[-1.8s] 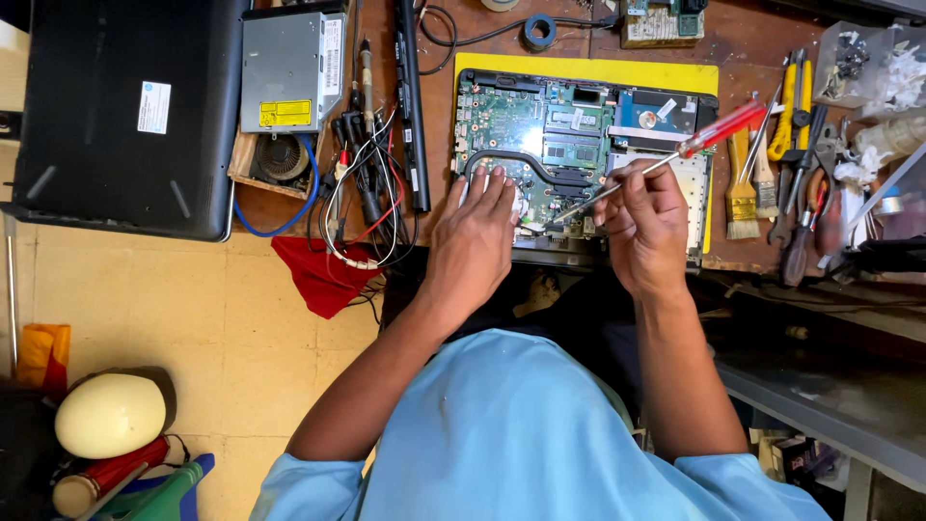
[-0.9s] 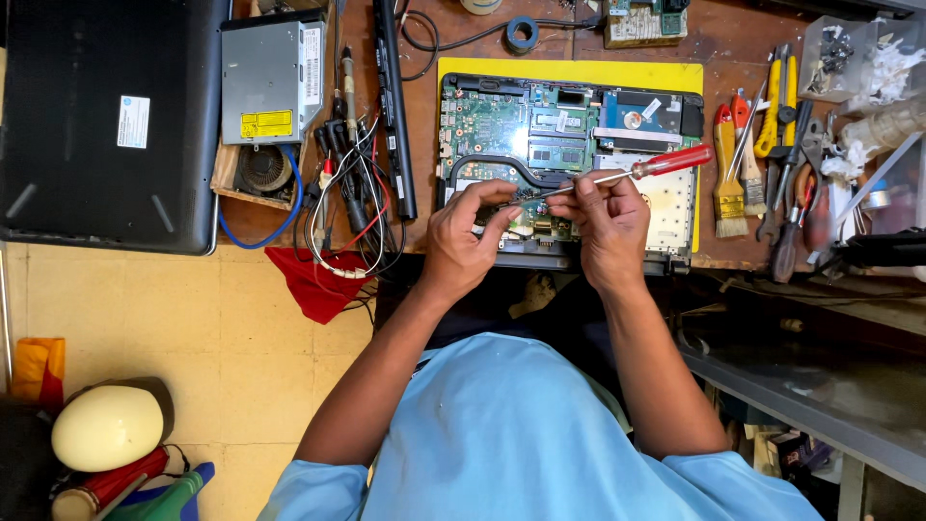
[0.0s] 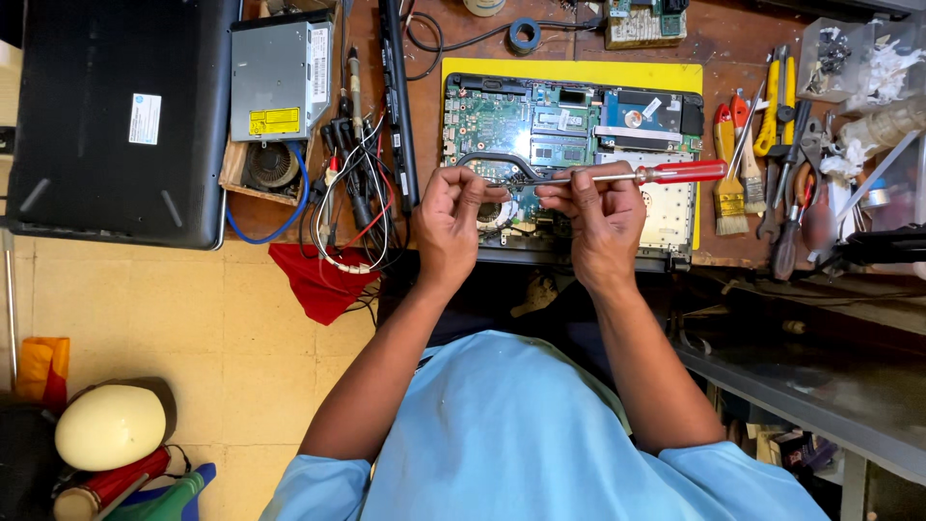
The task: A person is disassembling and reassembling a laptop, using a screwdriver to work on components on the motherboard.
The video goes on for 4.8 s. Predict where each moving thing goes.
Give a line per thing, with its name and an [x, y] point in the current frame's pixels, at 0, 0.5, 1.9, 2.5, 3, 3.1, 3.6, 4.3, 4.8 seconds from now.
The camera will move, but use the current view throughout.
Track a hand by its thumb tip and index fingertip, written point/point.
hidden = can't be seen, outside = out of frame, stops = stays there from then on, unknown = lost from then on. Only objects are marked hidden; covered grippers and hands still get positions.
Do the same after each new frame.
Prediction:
red-handled screwdriver: [619, 177] [610, 176] [585, 138] [537, 111] [545, 121] [548, 122] [545, 116] [535, 119] [551, 114]
left hand: [478, 179]/[481, 189] [467, 179]/[473, 191] [473, 191]/[481, 166] [511, 155]/[512, 163] [533, 167]/[529, 150] [536, 162]/[527, 154] [519, 159]/[525, 124] [507, 155]/[515, 173] [529, 148]/[521, 175]
right hand: [582, 172]/[576, 177] [572, 171]/[569, 176] [539, 156]/[542, 165] [500, 167]/[533, 146] [510, 123]/[559, 115] [503, 125]/[572, 122] [512, 128]/[556, 115] [509, 134]/[551, 125] [513, 117]/[563, 113]

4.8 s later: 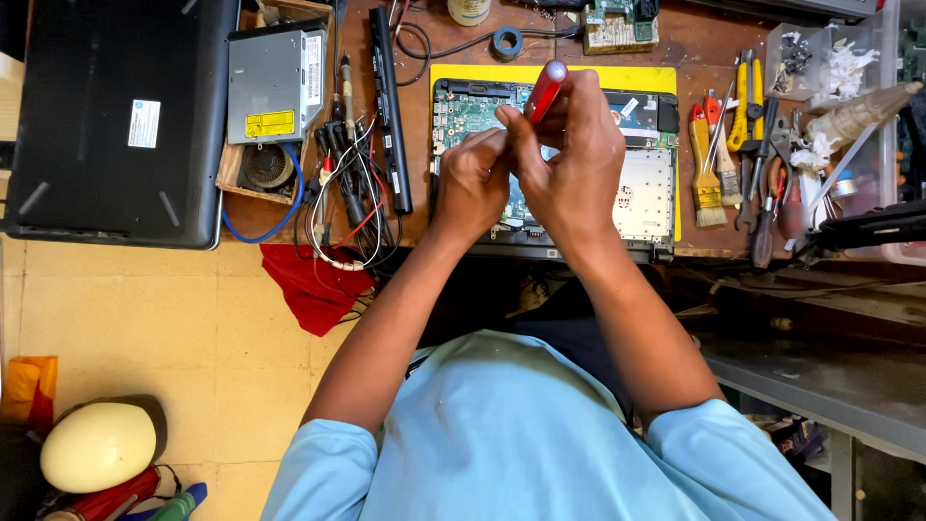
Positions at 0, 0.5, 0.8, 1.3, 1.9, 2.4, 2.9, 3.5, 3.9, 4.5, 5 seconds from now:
red-handled screwdriver: [537, 106] [543, 102] [618, 144] [648, 202] [642, 201] [629, 211] [625, 212] [598, 188] [523, 177] [475, 195] [482, 183]
left hand: [518, 141]/[510, 167] [512, 147]/[521, 154] [490, 191]/[508, 175] [526, 227]/[526, 195] [524, 230]/[525, 229] [491, 221]/[496, 220] [476, 220]/[480, 218] [443, 217]/[445, 199] [441, 231]/[443, 208] [471, 226]/[459, 209] [443, 246]/[470, 201]
right hand: [501, 107]/[547, 102] [503, 99]/[555, 115] [631, 125]/[641, 118] [574, 212]/[580, 206] [568, 213]/[577, 212] [560, 217]/[568, 215] [546, 211]/[558, 213] [528, 188]/[524, 186] [473, 198]/[474, 200] [454, 215]/[459, 207] [453, 200]/[430, 148]

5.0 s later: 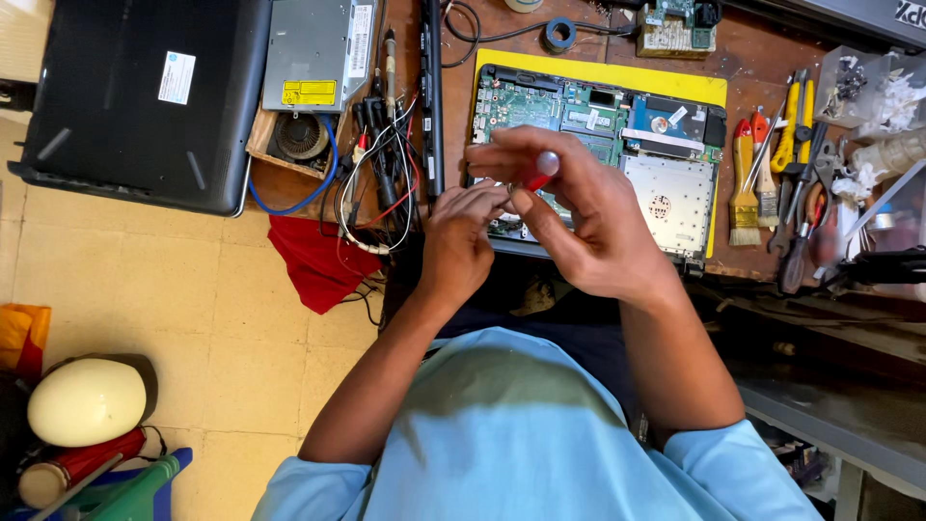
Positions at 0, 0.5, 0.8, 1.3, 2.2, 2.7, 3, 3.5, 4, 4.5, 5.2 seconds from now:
red-handled screwdriver: [532, 179] [524, 185] [522, 172] [513, 175] [664, 179] [665, 179] [660, 177] [661, 186] [667, 182] [661, 179] [653, 193]
left hand: [475, 239]/[509, 196] [480, 209]/[508, 205] [507, 204]/[501, 175] [499, 191]/[491, 220] [546, 234]/[546, 207] [544, 234]/[549, 213] [546, 235]/[548, 223] [532, 224]/[523, 231] [540, 230]/[543, 211] [542, 228]/[547, 228] [522, 227]/[526, 232]
right hand: [517, 195]/[499, 138] [491, 203]/[484, 144] [495, 187]/[536, 173] [502, 190]/[489, 163] [595, 203]/[606, 194] [605, 199]/[614, 190] [602, 199]/[611, 191] [597, 200]/[608, 194] [605, 196]/[614, 191] [605, 195]/[613, 191] [593, 204]/[602, 201]

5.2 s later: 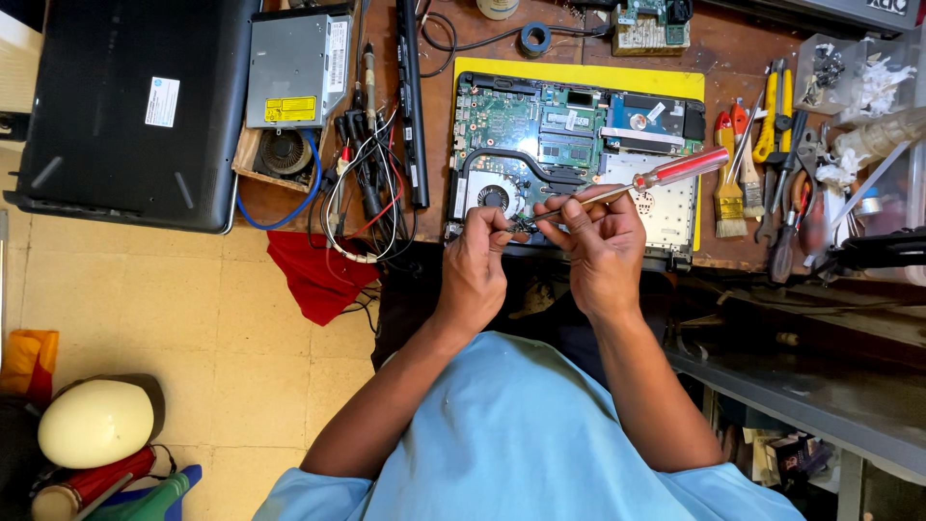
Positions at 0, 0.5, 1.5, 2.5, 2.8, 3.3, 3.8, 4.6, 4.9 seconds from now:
red-handled screwdriver: [628, 188] [623, 197] [628, 196] [641, 202] [645, 205] [650, 204] [624, 196] [582, 188] [568, 193]
left hand: [502, 228]/[506, 232] [487, 217]/[502, 224] [499, 217]/[516, 212] [475, 206]/[492, 221] [495, 214]/[505, 212] [496, 212]/[512, 216] [514, 224]/[507, 213] [505, 222]/[504, 215] [505, 219]/[503, 215]
right hand: [570, 201]/[579, 198] [571, 200]/[578, 199] [578, 199]/[586, 199] [593, 200]/[601, 201] [592, 203]/[603, 204] [590, 203]/[602, 204] [566, 198]/[572, 204] [528, 199]/[538, 199] [530, 204]/[529, 202]

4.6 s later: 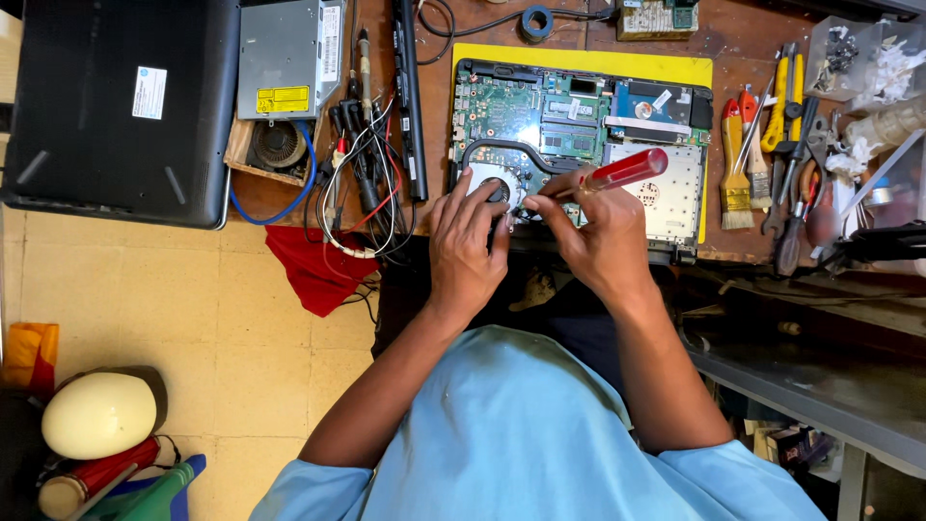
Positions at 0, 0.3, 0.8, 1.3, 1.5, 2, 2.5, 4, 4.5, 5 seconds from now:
red-handled screwdriver: [587, 184] [573, 188] [576, 191] [570, 193] [576, 182] [583, 186] [554, 151] [535, 168] [729, 163] [700, 146]
left hand: [507, 217]/[506, 210] [507, 214]/[506, 211] [503, 215]/[507, 211] [501, 216]/[506, 210] [503, 215]/[505, 210] [507, 225]/[507, 222] [506, 224]/[507, 222] [501, 221]/[514, 192] [522, 183]/[523, 164] [528, 175]/[522, 177]
right hand: [532, 195]/[542, 195] [533, 200]/[532, 198] [536, 196]/[535, 197] [529, 196]/[521, 193] [531, 188]/[535, 190] [531, 186]/[541, 190] [535, 199]/[551, 191] [540, 206]/[541, 213] [707, 185]/[689, 183] [680, 176]/[663, 178]

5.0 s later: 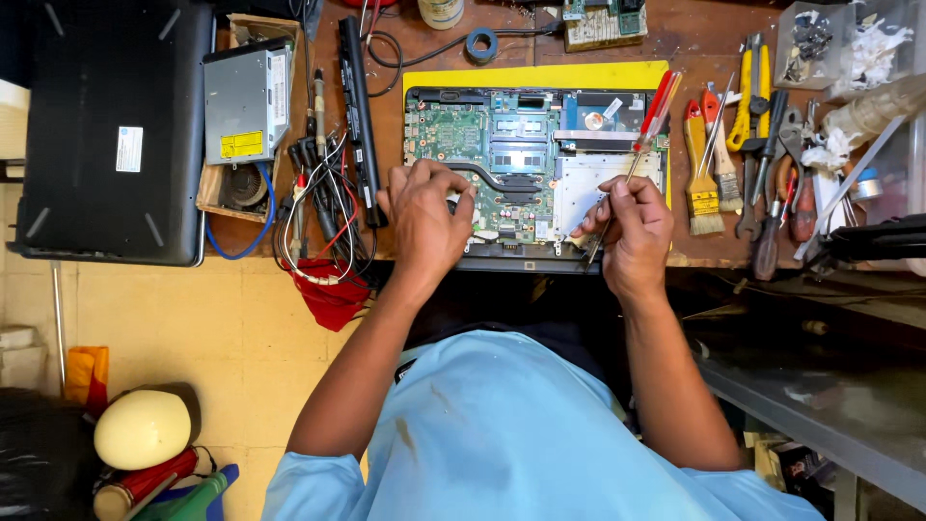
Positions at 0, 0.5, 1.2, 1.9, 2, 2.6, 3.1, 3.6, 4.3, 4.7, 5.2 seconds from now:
red-handled screwdriver: [638, 153] [637, 158] [659, 151] [653, 152] [653, 152] [651, 152] [648, 150] [635, 152] [678, 161] [658, 176] [660, 193]
left hand: [470, 195]/[465, 197] [466, 197]/[463, 200] [459, 191]/[463, 196] [461, 190]/[463, 197] [464, 189]/[466, 195] [466, 192]/[464, 195] [464, 195]/[466, 196] [463, 199]/[469, 209] [465, 187]/[450, 143] [531, 249]/[529, 217] [533, 245]/[528, 232]
right hand: [620, 185]/[607, 188] [622, 185]/[605, 187] [652, 184]/[624, 177] [647, 181]/[621, 177] [645, 181]/[620, 178] [645, 182]/[618, 180] [640, 182]/[615, 181] [630, 181]/[605, 183] [652, 186]/[636, 177] [613, 202]/[608, 188] [609, 209]/[611, 198]

